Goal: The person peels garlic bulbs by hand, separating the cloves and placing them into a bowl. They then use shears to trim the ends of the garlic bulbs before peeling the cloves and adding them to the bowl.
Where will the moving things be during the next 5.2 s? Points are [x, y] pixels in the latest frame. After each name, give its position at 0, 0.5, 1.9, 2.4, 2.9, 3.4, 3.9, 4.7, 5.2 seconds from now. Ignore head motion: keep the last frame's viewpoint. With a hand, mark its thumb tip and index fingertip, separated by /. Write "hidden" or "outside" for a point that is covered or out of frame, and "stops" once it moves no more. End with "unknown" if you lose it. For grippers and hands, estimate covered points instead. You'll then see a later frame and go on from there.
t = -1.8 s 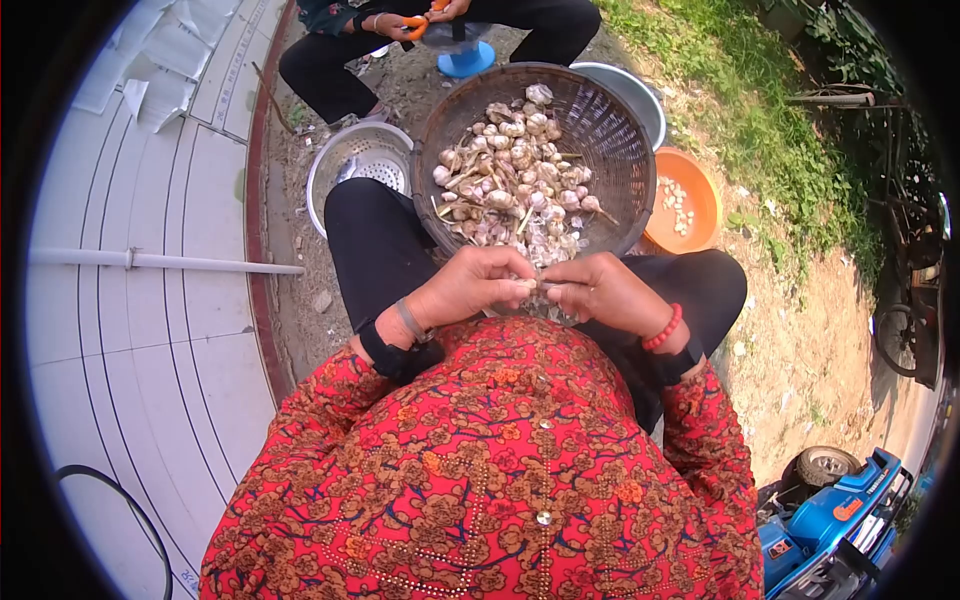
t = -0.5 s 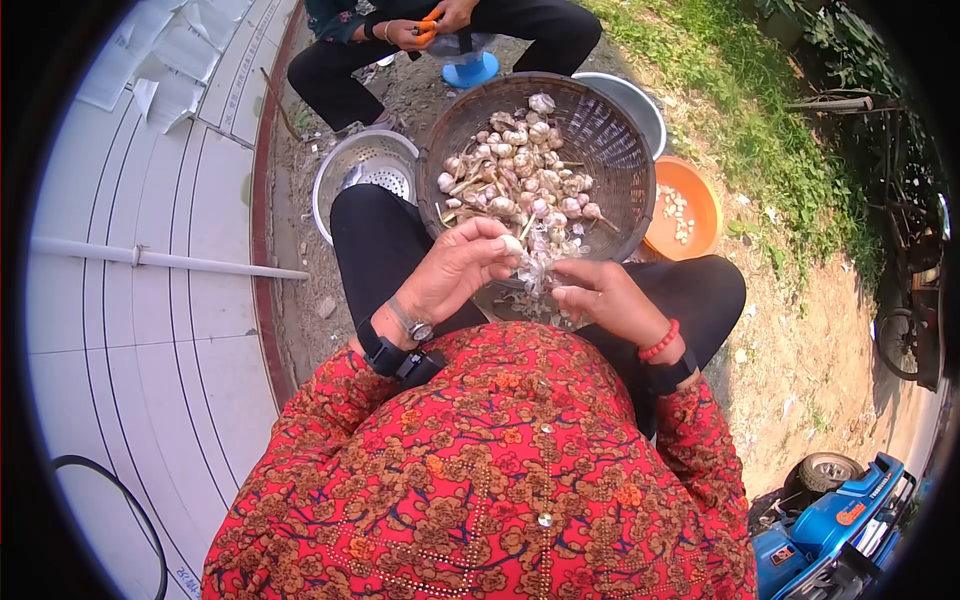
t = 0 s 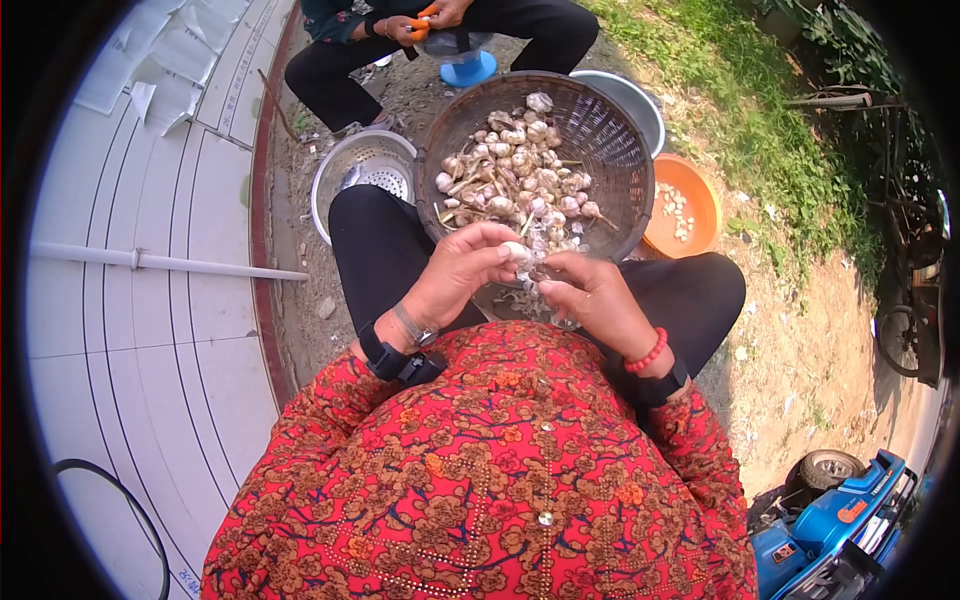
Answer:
small metal trimming tool: [546, 271] [544, 269] [620, 223] [613, 220] [616, 206] [620, 211] [591, 214] [590, 240] [596, 230]
small partial garlic bulb: hidden hidden hidden hidden [555, 206] [558, 203] [573, 213] [569, 243] [569, 234]
left hand: [506, 247]/[513, 239] [517, 261]/[514, 250] [495, 234]/[500, 227] [509, 238]/[513, 224] [541, 223]/[548, 218] [556, 226]/[563, 219] [570, 224]/[574, 199] [570, 232]/[567, 231] [553, 216]/[559, 216]
right hand: [545, 287]/[540, 272] [536, 284]/[541, 266] [626, 229]/[612, 228] [602, 236]/[604, 211] [606, 215]/[608, 201] [611, 217]/[614, 209] [583, 214]/[574, 216] [571, 248]/[569, 235] [575, 245]/[571, 230]

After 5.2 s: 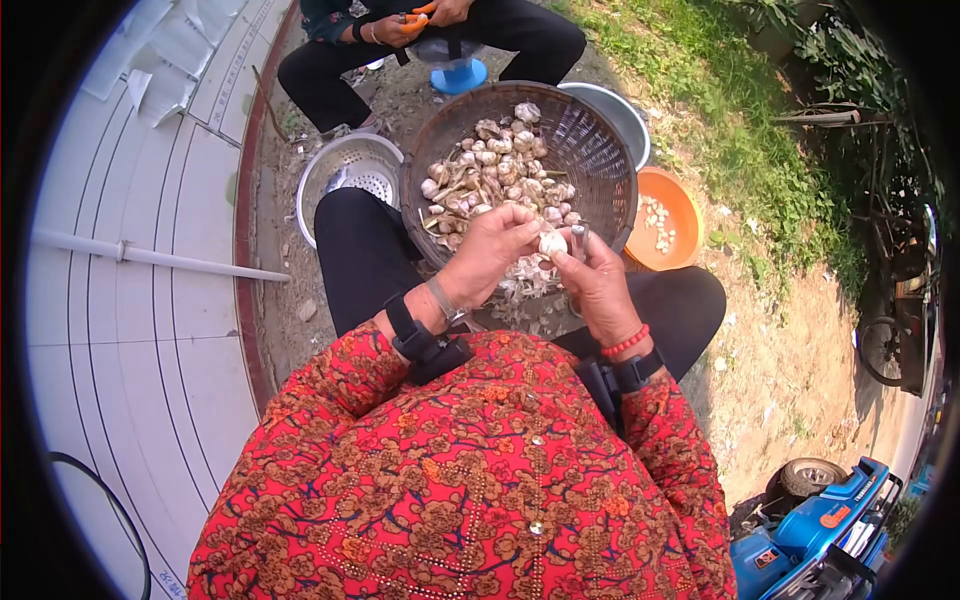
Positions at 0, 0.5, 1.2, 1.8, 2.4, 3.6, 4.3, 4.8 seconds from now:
small metal trimming tool: [579, 240] [580, 237] [588, 239] [571, 254] [636, 213] [542, 220] [516, 208] [500, 194]
small partial garlic bulb: [552, 243] [551, 242] [558, 240] [546, 260] [614, 204] [525, 233] [505, 231] [492, 222]
left hand: [537, 224]/[542, 225] [546, 228]/[547, 230] [533, 232]/[535, 235] [535, 256]/[533, 266] [499, 215]/[503, 221] [418, 201]/[432, 205] [306, 234]/[311, 231] [353, 251]/[362, 265]
right hand: [558, 253]/[554, 239] [563, 236]/[554, 247] [563, 246]/[558, 233] [544, 260]/[544, 249] [623, 209]/[610, 188] [528, 221]/[522, 220] [506, 217]/[499, 217] [491, 199]/[485, 212]

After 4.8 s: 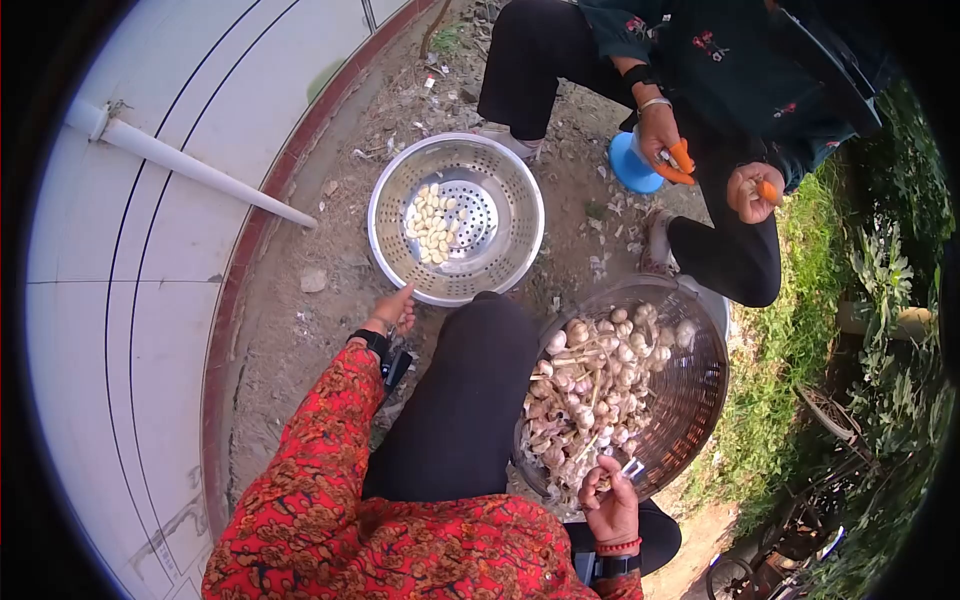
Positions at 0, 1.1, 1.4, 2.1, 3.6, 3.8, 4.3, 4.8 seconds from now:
perforated steel colander: [456, 219] [383, 197] [415, 198] [527, 224] [395, 192] [378, 179] [293, 222] [293, 245]
small metal trimming tool: [629, 471] [616, 458] [621, 457] [619, 457] [631, 494] [641, 537] [620, 597] hidden
small partial garlic bulb: [602, 481] [593, 469] [595, 470] [595, 467] [603, 500] [611, 541] [593, 596] hidden
left hand: [412, 283]/[410, 302] [361, 271]/[359, 270] [382, 264]/[381, 265] [470, 259]/[469, 264] [356, 266]/[356, 266] [334, 270]/[333, 270] [259, 324]/[258, 319] [257, 340]/[257, 338]
right hand: [620, 474]/[602, 462] [608, 460]/[590, 447] [610, 462]/[593, 449] [611, 459]/[594, 448] [621, 495]/[608, 476] [631, 538]/[623, 518] [610, 599]/[606, 582] unknown

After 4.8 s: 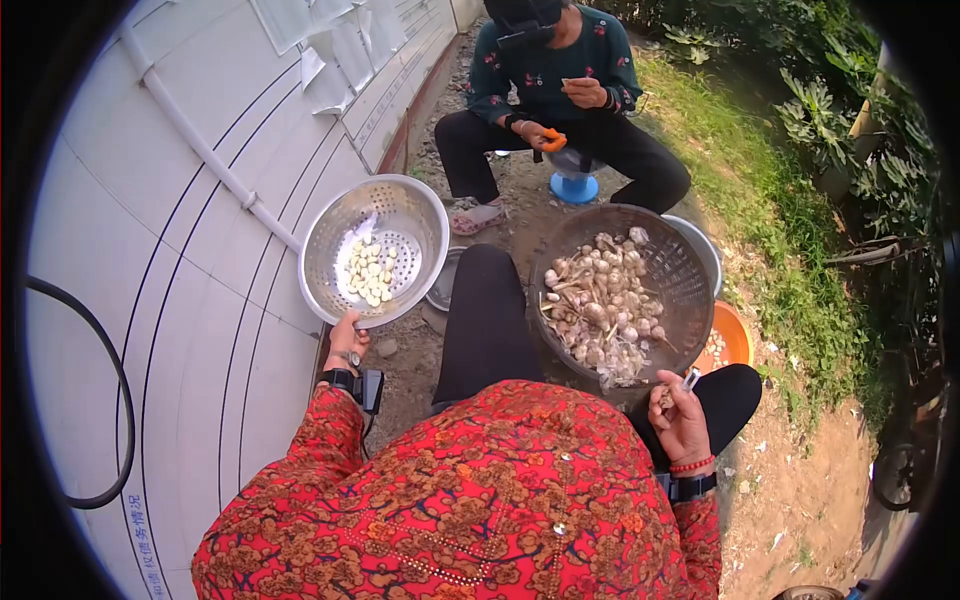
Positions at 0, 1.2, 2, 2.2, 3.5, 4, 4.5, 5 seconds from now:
perforated steel colander: [374, 250] [510, 234] [517, 241] stops
small metal trimming tool: hidden [660, 326] [647, 310] [657, 317] [641, 282] [669, 314] [686, 337] [688, 349]
small partial garlic bulb: hidden [642, 345] [631, 328] [639, 335] [618, 292] [636, 320] [658, 347] [661, 355]
left hand: [356, 311]/[356, 313] [485, 272]/[485, 282] [448, 269]/[462, 279] [424, 269]/[433, 275] [576, 273]/[583, 263] [635, 329]/[644, 308] [657, 351]/[661, 339] [657, 348]/[663, 345]

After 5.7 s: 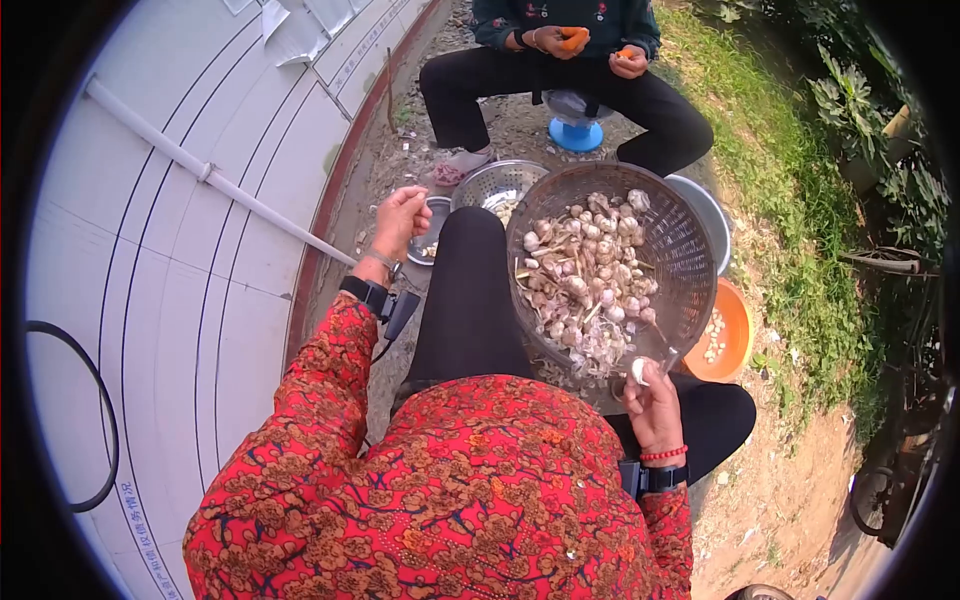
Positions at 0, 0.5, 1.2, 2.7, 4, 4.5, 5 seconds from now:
small metal trimming tool: [666, 363] [637, 334] [610, 319] [653, 373] [657, 356] [672, 368] [664, 353]
small partial garlic bulb: [642, 371] [612, 342] [585, 327] [620, 370] [624, 350] [645, 370] [640, 355]
left hand: [420, 197]/[425, 192] [408, 192]/[410, 182] [588, 327]/[595, 321] [614, 373]/[627, 359] [627, 345]/[626, 337] [638, 389]/[656, 371] [643, 366]/[651, 355]
right hand: [648, 366]/[641, 362] [616, 341]/[615, 336] [598, 333]/[597, 313] [628, 382]/[622, 365] [633, 354]/[625, 354] [654, 372]/[637, 363] [644, 351]/[634, 344]

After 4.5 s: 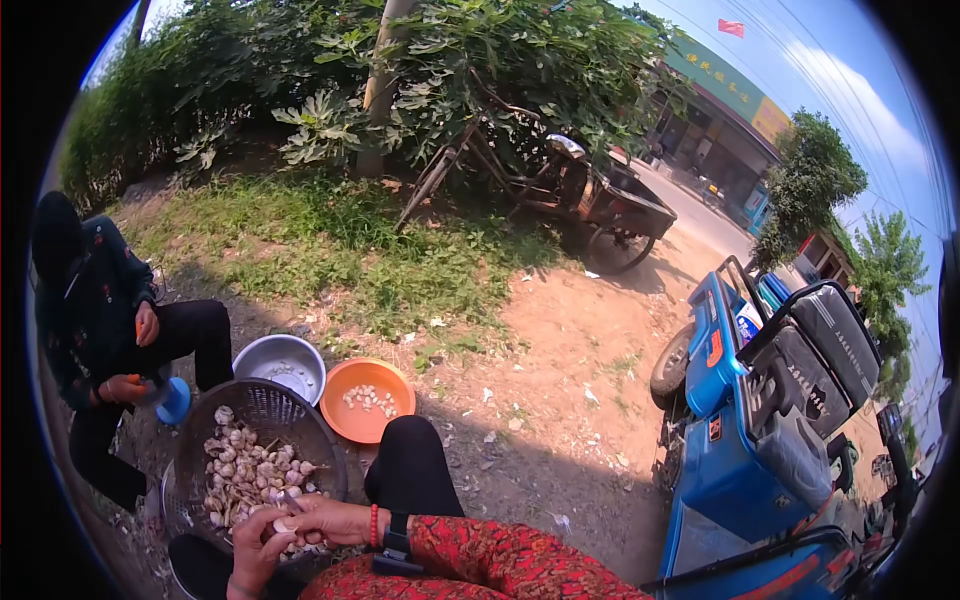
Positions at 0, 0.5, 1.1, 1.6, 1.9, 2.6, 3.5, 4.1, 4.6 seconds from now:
small metal trimming tool: [291, 504] [289, 498] [289, 488] [295, 478] [291, 477] [291, 481] [296, 478] [283, 476] [287, 492]
small partial garlic bulb: [282, 525] [280, 519] [278, 507] [284, 497] [279, 494] [280, 499] [272, 501] [267, 502] [260, 512]
left hand: [294, 537]/[287, 517] [285, 522]/[282, 511] [281, 507]/[281, 503] [282, 492]/[285, 492] [278, 493]/[282, 493] [284, 500]/[286, 494] [261, 505]/[266, 501] [269, 503]/[271, 499] [254, 513]/[259, 515]
right hand: [283, 521]/[279, 526] [277, 514]/[275, 516] [278, 502]/[279, 506] [286, 492]/[284, 493] [280, 495]/[276, 495] [289, 501]/[284, 496] [283, 495]/[284, 491] [275, 496]/[275, 494] [285, 499]/[275, 479]

